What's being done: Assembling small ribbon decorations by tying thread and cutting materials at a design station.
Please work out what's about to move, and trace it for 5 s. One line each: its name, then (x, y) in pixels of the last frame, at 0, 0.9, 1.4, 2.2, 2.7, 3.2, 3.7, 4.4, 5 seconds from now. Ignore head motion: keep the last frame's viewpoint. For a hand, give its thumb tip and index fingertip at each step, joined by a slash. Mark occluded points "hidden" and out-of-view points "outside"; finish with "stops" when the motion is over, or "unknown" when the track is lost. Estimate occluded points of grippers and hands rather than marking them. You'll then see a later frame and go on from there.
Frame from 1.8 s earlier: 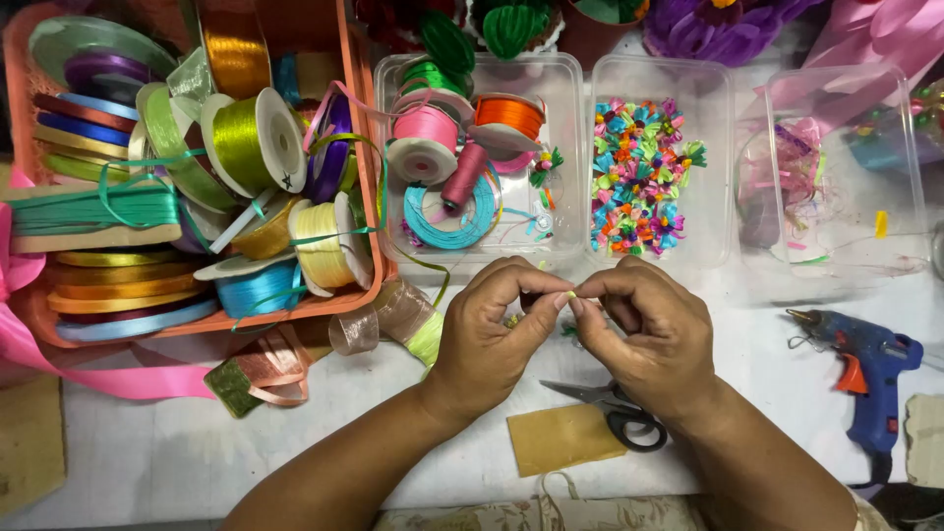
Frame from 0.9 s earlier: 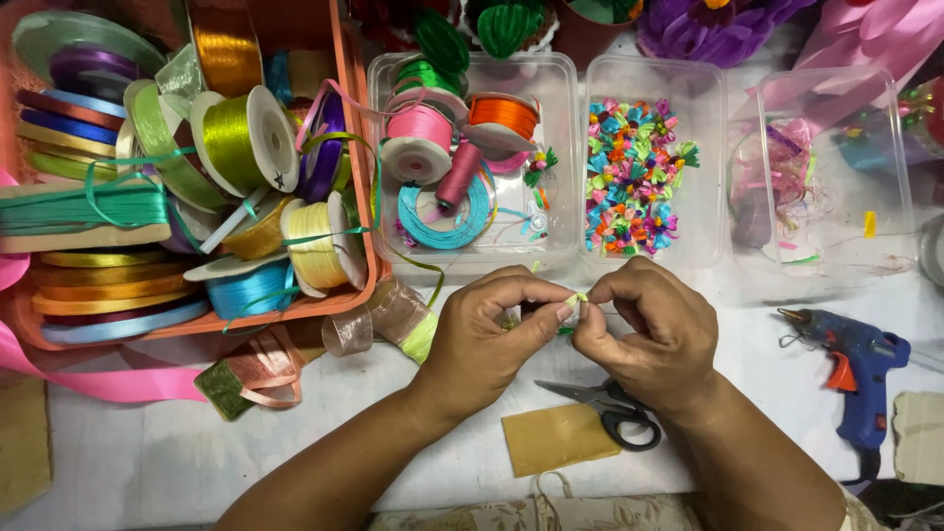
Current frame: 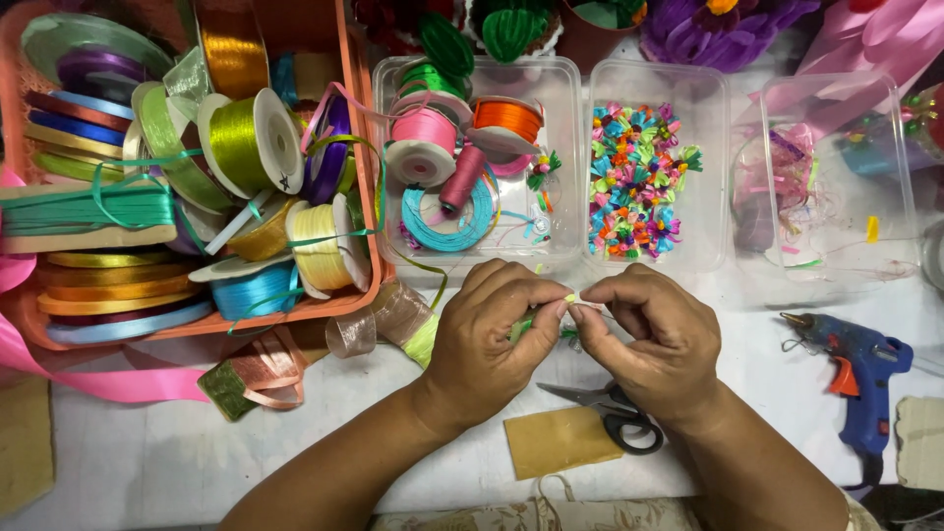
small light green ribbon piece: (572, 299) (578, 305) (575, 300) (571, 303) (570, 307) (548, 293) stops
needle with thin thread: hidden hidden hidden hidden hidden (593, 299) (569, 287) (558, 294) (555, 295)
left hand: (565, 299)/(571, 294) (567, 304)/(574, 293) (570, 308)/(573, 288) (568, 308)/(564, 299) (566, 308)/(566, 302) (539, 289)/(539, 287) stops
right hand: (576, 303)/(587, 296) (580, 308)/(591, 304) (574, 306)/(586, 302) (570, 305)/(580, 298) (570, 305)/(576, 306) (664, 309)/(652, 274) (592, 310)/(578, 300) (568, 301)/(565, 295) (562, 303)/(559, 297)

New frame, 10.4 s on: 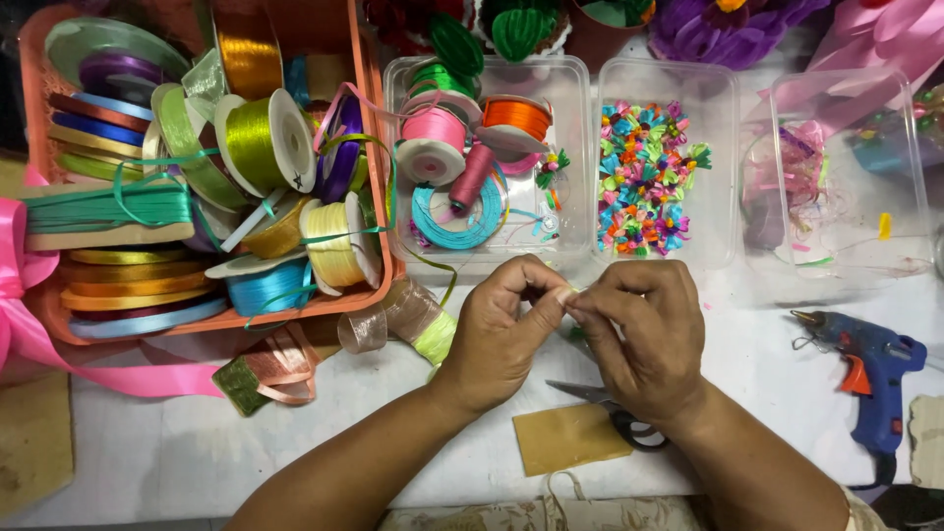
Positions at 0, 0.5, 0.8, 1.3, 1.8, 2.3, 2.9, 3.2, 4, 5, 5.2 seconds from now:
small light green ribbon piece: (565, 295) (568, 289) (570, 287) (583, 298) (594, 291) (586, 291) (586, 300) (590, 303) (592, 308) (582, 298) (583, 297)
needle with thin thread: (563, 317) (565, 336) (571, 321) hidden hidden hidden hidden hidden hidden hidden hidden
left hand: (567, 289)/(567, 292) (562, 287)/(557, 294) (562, 287)/(557, 294) (574, 298)/(573, 304) (574, 301)/(577, 270) (577, 301)/(584, 285) (581, 300)/(587, 294) (579, 301)/(592, 293) (583, 316)/(596, 297) (574, 303)/(582, 294) (575, 305)/(582, 292)
right hand: (571, 301)/(574, 298) (569, 440)/(553, 439) (583, 436)/(571, 436) (588, 306)/(589, 287) (601, 292)/(609, 284) (590, 297)/(601, 295) (581, 301)/(601, 296) (584, 302)/(600, 298) (590, 315)/(602, 299) (583, 300)/(593, 290) (585, 299)/(594, 289)

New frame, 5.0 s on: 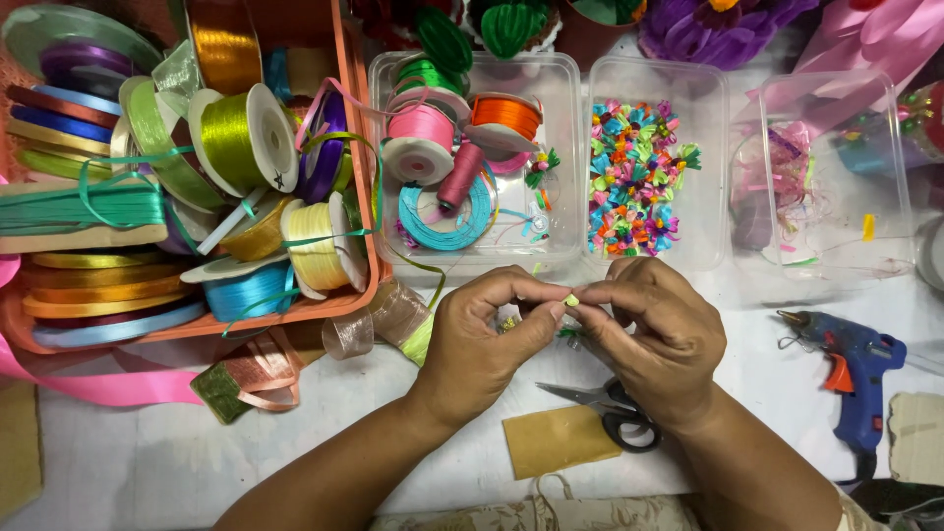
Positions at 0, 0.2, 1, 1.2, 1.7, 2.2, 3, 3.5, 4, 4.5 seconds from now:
small light green ribbon piece: (571, 301) (572, 300) (562, 301) (566, 304) (555, 293) (539, 291) (546, 294) (545, 293) (549, 295) (554, 300)
left hand: (562, 307)/(570, 296) (563, 308)/(570, 295) (557, 298)/(555, 311) (562, 301)/(564, 317) (551, 289)/(549, 302) (538, 281)/(541, 291) (543, 285)/(545, 295) (542, 286)/(543, 297) (544, 289)/(548, 299) (549, 296)/(556, 304)
right hand: (572, 303)/(582, 293) (573, 302)/(583, 292) (574, 309)/(585, 284) (567, 307)/(573, 299) (633, 280)/(604, 243) (638, 273)/(610, 239) (628, 292)/(598, 269) (605, 306)/(581, 296) (590, 298)/(586, 286) (585, 300)/(579, 292)

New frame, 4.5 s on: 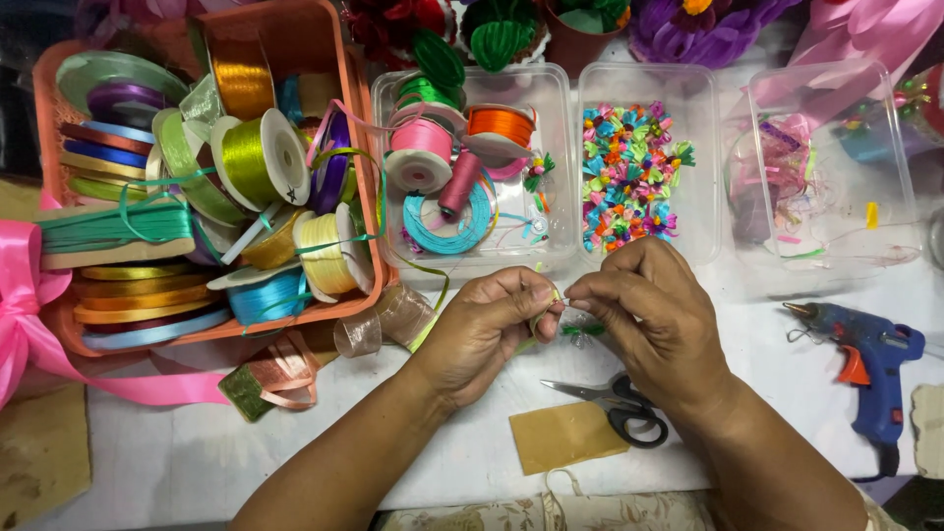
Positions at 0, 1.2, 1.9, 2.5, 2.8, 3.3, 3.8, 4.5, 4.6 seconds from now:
small light green ribbon piece: (552, 296) (557, 297) (550, 287) (538, 285) (537, 281) (543, 284) (553, 295) stops
needle with thin thread: (566, 301) (564, 300) (536, 339) (562, 307) (558, 297) (561, 292) (562, 303) (526, 348) (521, 354)
left hand: (547, 293)/(554, 301) (552, 293)/(554, 303) (547, 284)/(547, 293) (535, 280)/(537, 285) (533, 278)/(536, 286) (539, 282)/(539, 289) (550, 291)/(547, 304) (559, 295)/(556, 309) (555, 289)/(555, 301)
right hand: (580, 295)/(574, 287) (573, 301)/(571, 288) (535, 407)/(520, 387) (577, 305)/(572, 294) (575, 306)/(570, 294) (579, 299)/(571, 291) (573, 301)/(573, 299) (526, 398)/(519, 382) (518, 434)/(503, 422)

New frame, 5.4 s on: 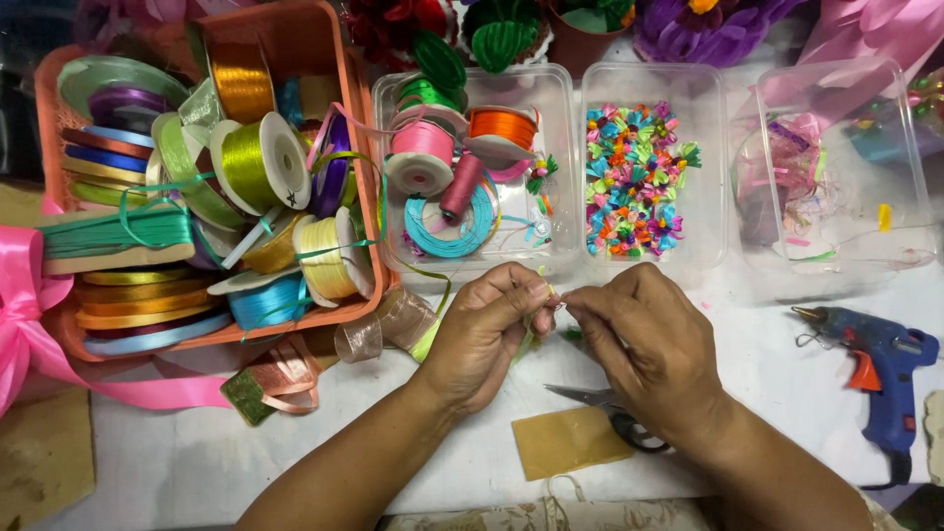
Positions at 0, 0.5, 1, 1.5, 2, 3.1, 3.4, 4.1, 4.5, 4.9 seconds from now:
needle with thin thread: (561, 304) (561, 301) (564, 299) (560, 296) (561, 297) (602, 306) (580, 281) (551, 296) stops
right hand: (576, 304)/(569, 293) (579, 302)/(567, 293) (572, 303)/(570, 289) (583, 298)/(565, 281) (582, 293)/(566, 284) (688, 317)/(690, 313) (643, 267)/(636, 257) (644, 418)/(633, 387) (649, 416)/(645, 389) (660, 433)/(653, 405)

